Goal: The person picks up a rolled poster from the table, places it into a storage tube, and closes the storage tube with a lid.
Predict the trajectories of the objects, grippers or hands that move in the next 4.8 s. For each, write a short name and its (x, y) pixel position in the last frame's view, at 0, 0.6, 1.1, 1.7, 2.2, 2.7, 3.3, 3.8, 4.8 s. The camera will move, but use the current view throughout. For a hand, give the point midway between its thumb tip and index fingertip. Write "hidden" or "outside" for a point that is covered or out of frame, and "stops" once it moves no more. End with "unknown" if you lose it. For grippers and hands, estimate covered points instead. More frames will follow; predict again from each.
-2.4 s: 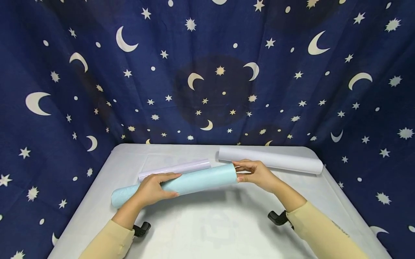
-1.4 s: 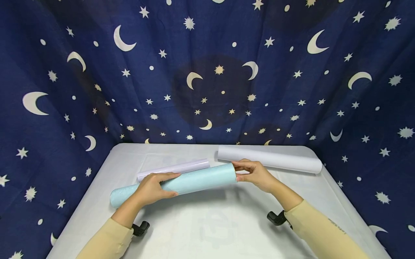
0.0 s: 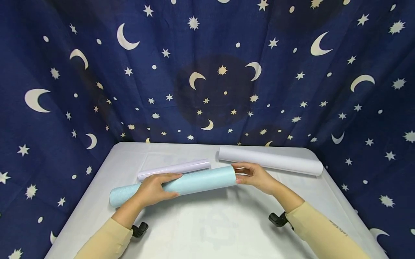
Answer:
light blue storage tube: (172, 186) (173, 187) (172, 186) (168, 181) (159, 177) (153, 169) (152, 161) stops
left hand: (187, 186) (187, 186) (187, 185) (183, 181) (176, 175) (171, 165) (170, 158) stops
right hand: (240, 174) (240, 174) (240, 174) (244, 170) (255, 164) (261, 157) (265, 153) stops

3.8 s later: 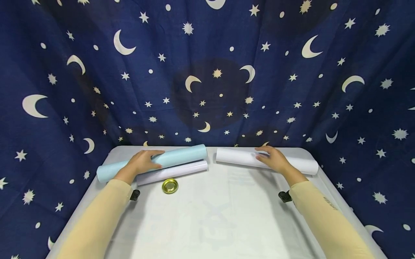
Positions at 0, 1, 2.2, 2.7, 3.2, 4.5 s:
left hand: (169, 159) (168, 159) (175, 160) (179, 166) (179, 172) (178, 176)

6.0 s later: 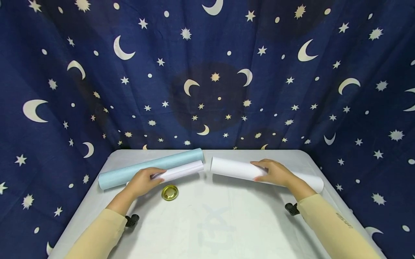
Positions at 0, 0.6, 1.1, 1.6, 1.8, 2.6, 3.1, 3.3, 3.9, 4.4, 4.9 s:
white storage tube: (267, 174) (263, 176) (261, 176) (258, 176) (256, 177) (253, 178) stops
rolled pale lavender poster: (168, 176) (172, 177) (177, 178) (180, 178) (181, 178) (186, 178) (186, 178) stops
left hand: (171, 176) (175, 177) (180, 179) (184, 179) (186, 179) (192, 179) (192, 179) (193, 179) (195, 179) (195, 178) (189, 175)
right hand: (259, 171) (256, 174) (255, 175) (252, 176) (251, 176) (247, 177) stops

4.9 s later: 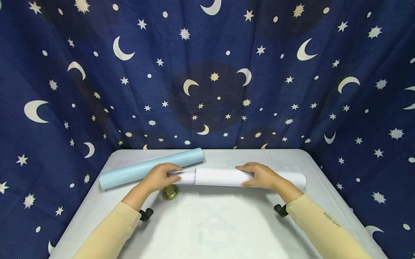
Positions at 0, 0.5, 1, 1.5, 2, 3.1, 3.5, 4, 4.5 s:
left hand: (188, 175) (176, 176) (173, 177) (177, 177) (182, 177) (192, 178) stops

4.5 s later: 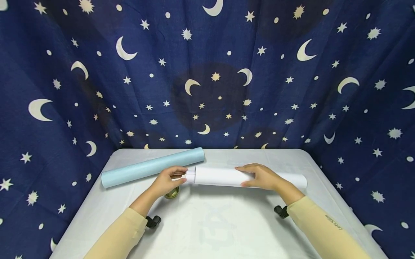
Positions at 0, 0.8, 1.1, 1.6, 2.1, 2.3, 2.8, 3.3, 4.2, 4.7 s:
left hand: (194, 176) (200, 176) (200, 176) (200, 176) (193, 177) (191, 178) (183, 180) (178, 183) (174, 186) (178, 192)

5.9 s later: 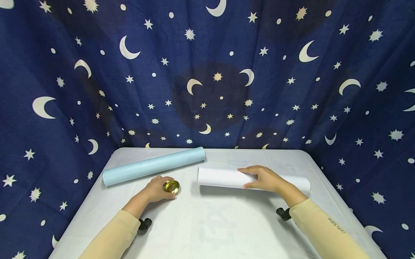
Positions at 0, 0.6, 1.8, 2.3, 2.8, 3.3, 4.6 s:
gold metal lid: (172, 188) (174, 184) (190, 174) (194, 175) stops
left hand: (181, 189) (183, 185) (198, 175) (201, 175) stops

